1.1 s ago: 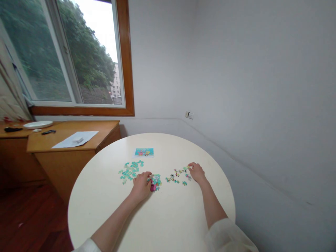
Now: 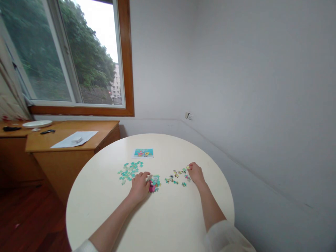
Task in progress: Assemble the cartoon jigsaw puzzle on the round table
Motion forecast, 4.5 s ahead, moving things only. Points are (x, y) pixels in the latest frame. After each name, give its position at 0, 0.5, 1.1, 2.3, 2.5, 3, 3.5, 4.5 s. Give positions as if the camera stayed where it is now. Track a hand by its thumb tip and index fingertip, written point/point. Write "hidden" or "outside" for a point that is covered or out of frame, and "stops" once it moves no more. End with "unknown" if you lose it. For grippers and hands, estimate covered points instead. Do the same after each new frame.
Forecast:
yellow-green puzzle piece: (187, 167) (186, 165) (175, 164) (155, 176) (154, 176) (154, 176) (151, 172) (154, 177)
left hand: (146, 182)/(150, 175) (147, 182)/(150, 176) (147, 179)/(151, 177) (152, 179)/(154, 177) (152, 179)/(154, 177) (151, 177)/(154, 177) (147, 176)/(153, 171) (154, 178)/(154, 182)
right hand: (189, 169)/(188, 166) (189, 166)/(185, 164) (175, 164)/(173, 162) (155, 175)/(157, 177) (155, 174)/(156, 176) (155, 175)/(153, 175) (155, 176)/(153, 173) (153, 180)/(155, 178)

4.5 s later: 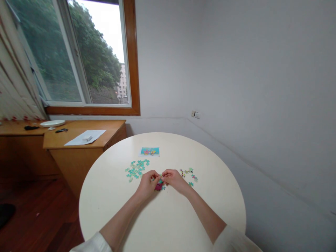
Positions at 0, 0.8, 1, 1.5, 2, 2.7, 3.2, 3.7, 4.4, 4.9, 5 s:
yellow-green puzzle piece: (161, 176) (173, 170) (170, 169) (173, 171) (175, 176) (173, 183) stops
left hand: (160, 176)/(160, 181) (157, 175)/(156, 182) (157, 179)/(157, 181) (159, 184)/(161, 181) stops
right hand: (160, 179)/(161, 177) (172, 170)/(172, 172) (169, 169)/(170, 171) (174, 169)/(173, 171) (176, 175)/(174, 176) (173, 181)/(173, 182) (173, 181)/(173, 181) (174, 182)/(175, 181) (184, 174)/(184, 176) (184, 177)/(183, 177) (183, 179)/(184, 178)

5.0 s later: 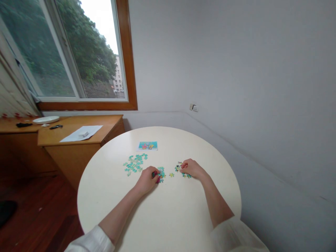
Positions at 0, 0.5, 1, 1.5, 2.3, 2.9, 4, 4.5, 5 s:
yellow puzzle piece with dark red patch: hidden hidden (180, 163) (177, 163) (170, 165) (166, 176) stops
right hand: (181, 171)/(181, 170) (181, 170)/(181, 169) (181, 170)/(181, 169) (180, 168)/(177, 167) (169, 163)/(169, 162) (165, 174)/(164, 175) (166, 173)/(164, 173) (166, 172)/(164, 173) (166, 175)/(165, 174)

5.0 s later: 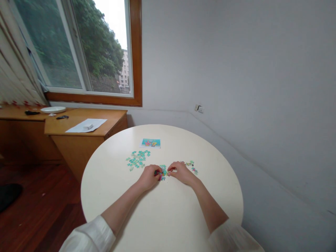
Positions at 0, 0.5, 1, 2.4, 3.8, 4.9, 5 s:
left hand: (158, 176)/(162, 176) (158, 176)/(163, 178) (165, 177)/(169, 176) (163, 176)/(169, 175) (162, 177)/(169, 175) (166, 178)/(169, 174) (165, 177)/(169, 173)
right hand: (168, 174)/(167, 173) (168, 175)/(167, 173) (178, 160)/(176, 163) (174, 175)/(172, 174) (171, 174)/(172, 175) (178, 168)/(177, 167) (178, 170)/(177, 167)

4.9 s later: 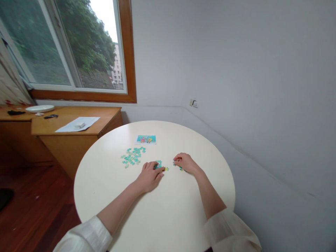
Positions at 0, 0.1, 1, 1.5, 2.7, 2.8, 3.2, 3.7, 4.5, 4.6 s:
turquoise and yellow puzzle piece: (175, 163) (175, 162) (173, 162) (172, 161) (162, 167) (162, 167) (162, 167) (161, 167) (164, 165) (165, 164)
left hand: (162, 174)/(165, 169) (162, 172)/(165, 168) (154, 162)/(157, 161) (154, 162)/(158, 161) (155, 165)/(158, 163) (155, 165)/(158, 163) (155, 165)/(158, 163) (155, 166)/(159, 164) (159, 173)/(160, 168) (159, 173)/(161, 168)
right hand: (175, 163)/(174, 162) (175, 165)/(173, 162) (174, 166)/(172, 163) (172, 164)/(170, 164) (162, 171)/(160, 172) (163, 171)/(160, 171) (163, 171)/(160, 171) (163, 172)/(161, 171) (165, 165)/(164, 167) (165, 165)/(164, 166)

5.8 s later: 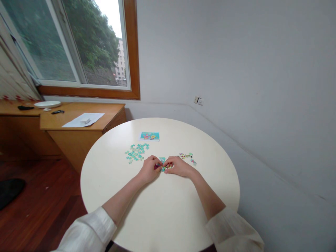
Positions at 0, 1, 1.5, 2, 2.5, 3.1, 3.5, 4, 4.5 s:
left hand: (160, 167)/(163, 166) (160, 167)/(163, 167) (162, 169)/(163, 167) (161, 168)/(163, 168) (160, 168)/(163, 169) (158, 169)/(165, 173) (157, 168)/(165, 169) (163, 172)/(165, 162) (163, 171)/(164, 162)
right hand: (165, 172)/(163, 169) (165, 170)/(164, 170) (166, 170)/(164, 169) (164, 171)/(164, 170) (165, 171)/(165, 170) (167, 166)/(167, 166) (169, 162)/(168, 164) (181, 153)/(178, 154) (188, 152)/(183, 153)

